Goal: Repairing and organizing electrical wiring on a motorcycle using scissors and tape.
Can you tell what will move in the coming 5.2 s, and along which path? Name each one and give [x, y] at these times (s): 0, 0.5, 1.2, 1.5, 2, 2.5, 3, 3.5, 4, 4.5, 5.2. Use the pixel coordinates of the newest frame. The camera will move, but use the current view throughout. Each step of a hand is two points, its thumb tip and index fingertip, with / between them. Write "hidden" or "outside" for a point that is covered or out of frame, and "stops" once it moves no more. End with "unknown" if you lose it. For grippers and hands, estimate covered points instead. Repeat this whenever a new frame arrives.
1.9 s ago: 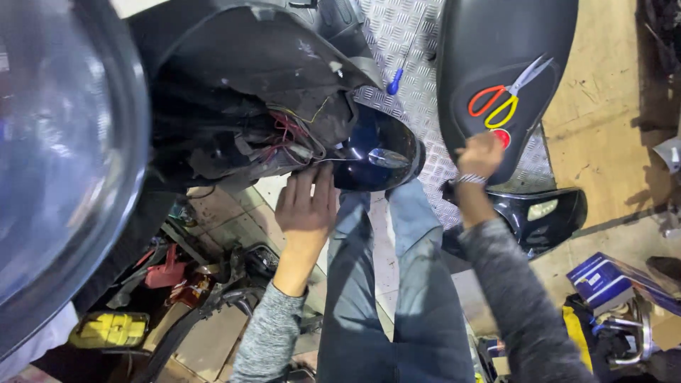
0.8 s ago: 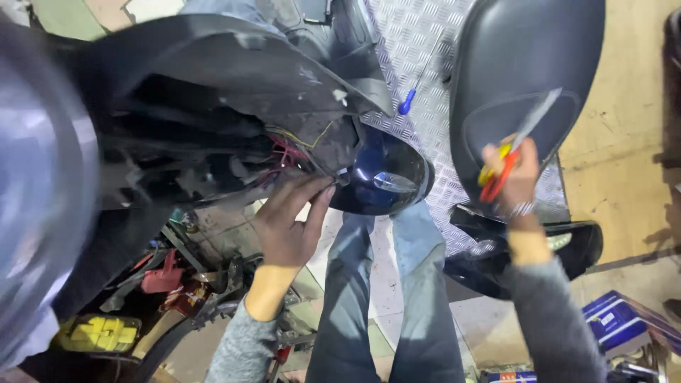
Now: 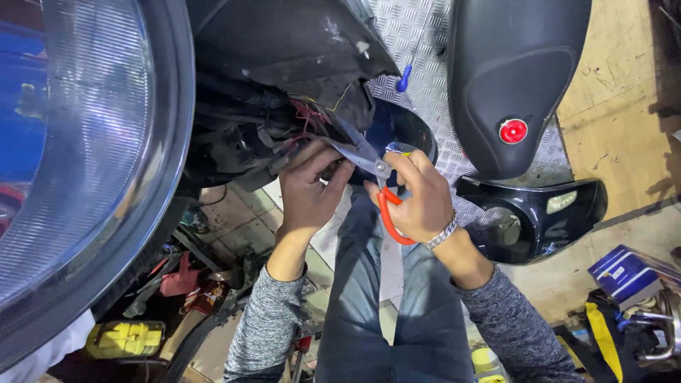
scissors with red and yellow handles: [382, 170] [381, 168] [381, 166] [380, 166] [419, 171] [479, 65] stops
bundle of red and yellow wires: [316, 120] [314, 121] [314, 120] [315, 121] [317, 115] [319, 117] [334, 127] [323, 124] [322, 122] [315, 128] [328, 132]
left hand: [354, 154]/[350, 162] [349, 151]/[348, 158] [346, 155]/[350, 153] [341, 155]/[347, 151] [341, 150]/[350, 146] [328, 151]/[326, 147] [330, 126]/[329, 113] [310, 114]/[316, 112] [314, 112]/[321, 104] [305, 127]/[301, 98] [121, 282]/[103, 263]
right hand: [374, 188]/[385, 162] [375, 184]/[384, 160] [376, 176]/[383, 157] [373, 177]/[381, 153] [420, 192]/[405, 179] [506, 78]/[523, 57] [339, 141]/[338, 138] [330, 127]/[334, 118] [330, 123]/[333, 111] [325, 126]/[334, 118] [328, 115]/[342, 108]

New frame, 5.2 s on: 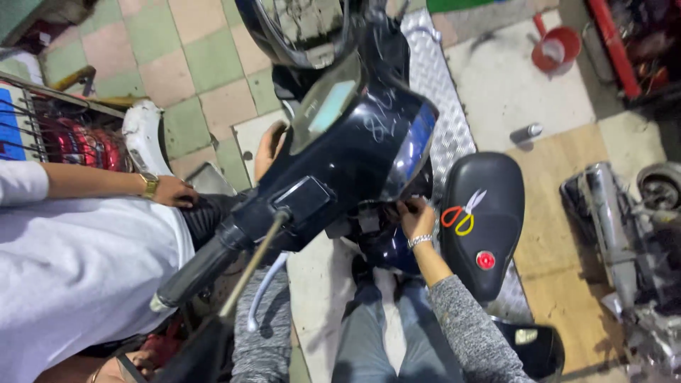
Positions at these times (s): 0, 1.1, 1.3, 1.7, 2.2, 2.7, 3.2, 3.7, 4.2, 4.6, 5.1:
left hand: [332, 228]/[323, 220] [404, 40]/[357, 39] [401, 35]/[353, 31] [396, 36]/[353, 19] [393, 36]/[351, 22] [367, 19]/[346, 52] [384, 228]/[387, 232] [391, 220]/[391, 225] [391, 224]/[390, 225] [392, 226]/[391, 228] [398, 234]/[394, 230]
right hand: [398, 201]/[404, 201] [405, 202]/[410, 198] [403, 202]/[405, 200] [401, 202]/[406, 199] [403, 205]/[403, 201] [402, 206]/[406, 202] [408, 226]/[410, 220] [402, 222]/[405, 217] [400, 223]/[402, 217] [401, 224]/[406, 220] [404, 232]/[409, 229]

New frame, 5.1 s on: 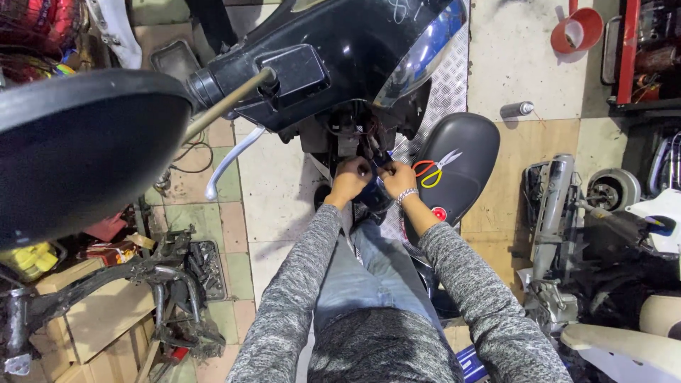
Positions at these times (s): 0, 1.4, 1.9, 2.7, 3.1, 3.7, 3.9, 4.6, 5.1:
short piece of thin wire: hidden [376, 230] [360, 243] [278, 287] [268, 299] [276, 336] [284, 370] outside outside
left hand: [372, 169]/[369, 165] [372, 217]/[369, 223] [345, 228]/[339, 232] [245, 245]/[252, 255] [262, 299]/[262, 294] [225, 344]/[224, 344] [271, 378]/[266, 372] outside outside
right hand: [378, 170]/[382, 168] [378, 235]/[382, 244] [366, 250]/[366, 249] [286, 287]/[286, 291] [273, 304]/[276, 305] [281, 343]/[281, 348] [289, 364]/[290, 367] outside outside

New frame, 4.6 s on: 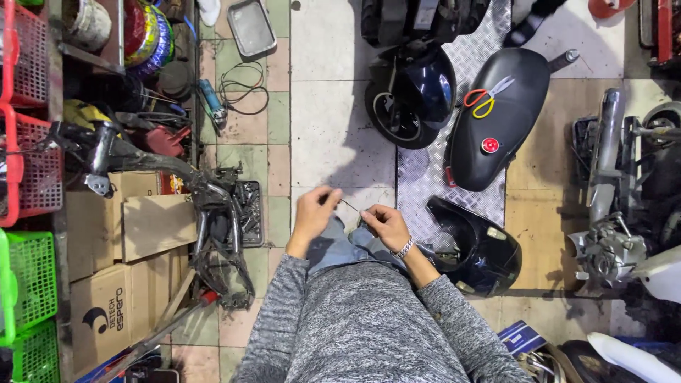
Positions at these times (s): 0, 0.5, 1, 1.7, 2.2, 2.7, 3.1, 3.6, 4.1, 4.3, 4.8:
short piece of thin wire: [352, 206] [338, 222] [339, 263] [373, 285] [418, 282] hidden hidden hidden hidden hidden hidden
left hand: [338, 191]/[339, 198] [304, 191]/[303, 184] [308, 241]/[310, 232] [358, 270]/[359, 259] [432, 287]/[428, 272] [433, 100]/[431, 104] [428, 44]/[430, 47] [445, 23]/[446, 33] [433, 26]/[432, 32] [438, 25]/[433, 28] [444, 19]/[441, 17]
right hand: [362, 213]/[365, 222] [338, 224]/[338, 226] [338, 264]/[340, 267] [372, 287]/[371, 288] [413, 283]/[411, 283] [412, 207]/[410, 210] [425, 184]/[423, 187] [456, 139]/[453, 143] [465, 78]/[464, 83] [451, 31]/[453, 35] [445, 15]/[450, 18]

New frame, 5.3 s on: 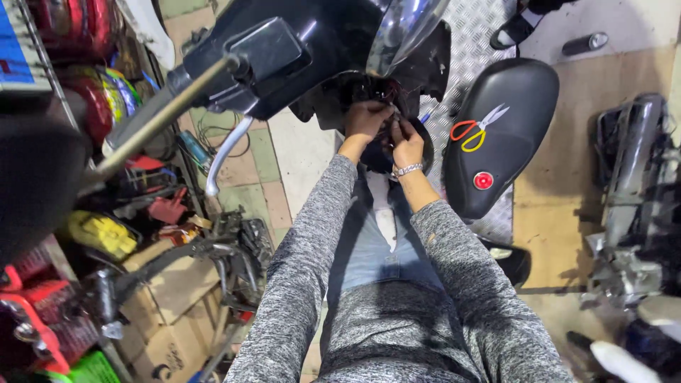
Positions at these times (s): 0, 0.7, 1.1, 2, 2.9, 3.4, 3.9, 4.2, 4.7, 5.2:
bundle of red and yellow wires: [390, 96] [381, 95] [384, 95] [387, 104] [379, 107] [379, 106] [377, 105] [379, 106] [379, 105] [381, 101]
left hand: [395, 108]/[392, 108] [392, 105]/[390, 107] [388, 104]/[387, 108] [375, 112]/[373, 113] [368, 128]/[362, 121] [361, 130]/[357, 124] [379, 129]/[375, 126] [377, 129]/[373, 131] [355, 128]/[360, 136] [341, 150]/[345, 151]
right hand: [392, 119]/[392, 116] [385, 115]/[381, 115] [384, 117]/[379, 116] [387, 122]/[390, 114] [373, 131]/[381, 118] [379, 131]/[385, 118] [378, 133]/[379, 120] [379, 133]/[379, 125] [395, 130]/[395, 122] [394, 95]/[398, 88]

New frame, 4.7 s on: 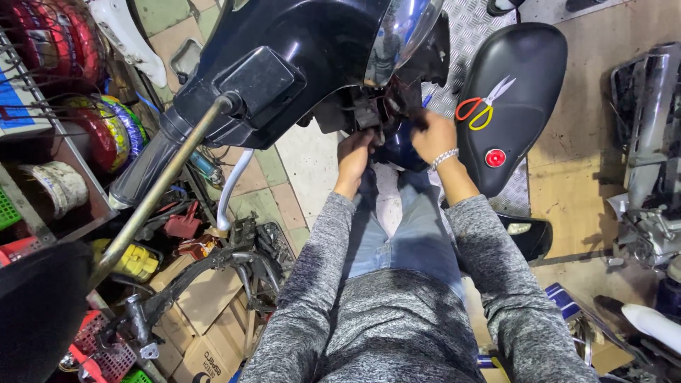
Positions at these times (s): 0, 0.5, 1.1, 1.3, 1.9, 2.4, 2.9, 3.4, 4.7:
round red horn: [495, 157] [495, 157] [495, 157] [495, 157] [495, 157] [495, 157] [495, 157] [489, 154] [400, 345]
left hand: [370, 130]/[376, 138] [358, 155]/[362, 155] [359, 155]/[361, 154] [357, 157]/[360, 157] [420, 221]/[444, 208] [443, 263]/[439, 261] [474, 250]/[466, 240] [479, 166]/[498, 148] [406, 376]/[392, 341]
right hand: [412, 126]/[410, 117] [407, 89]/[410, 81] [401, 99]/[403, 94] [408, 123]/[409, 123] [446, 239]/[443, 224] [485, 343]/[479, 333] [513, 329]/[511, 323] [443, 270]/[437, 267] [403, 329]/[415, 324]

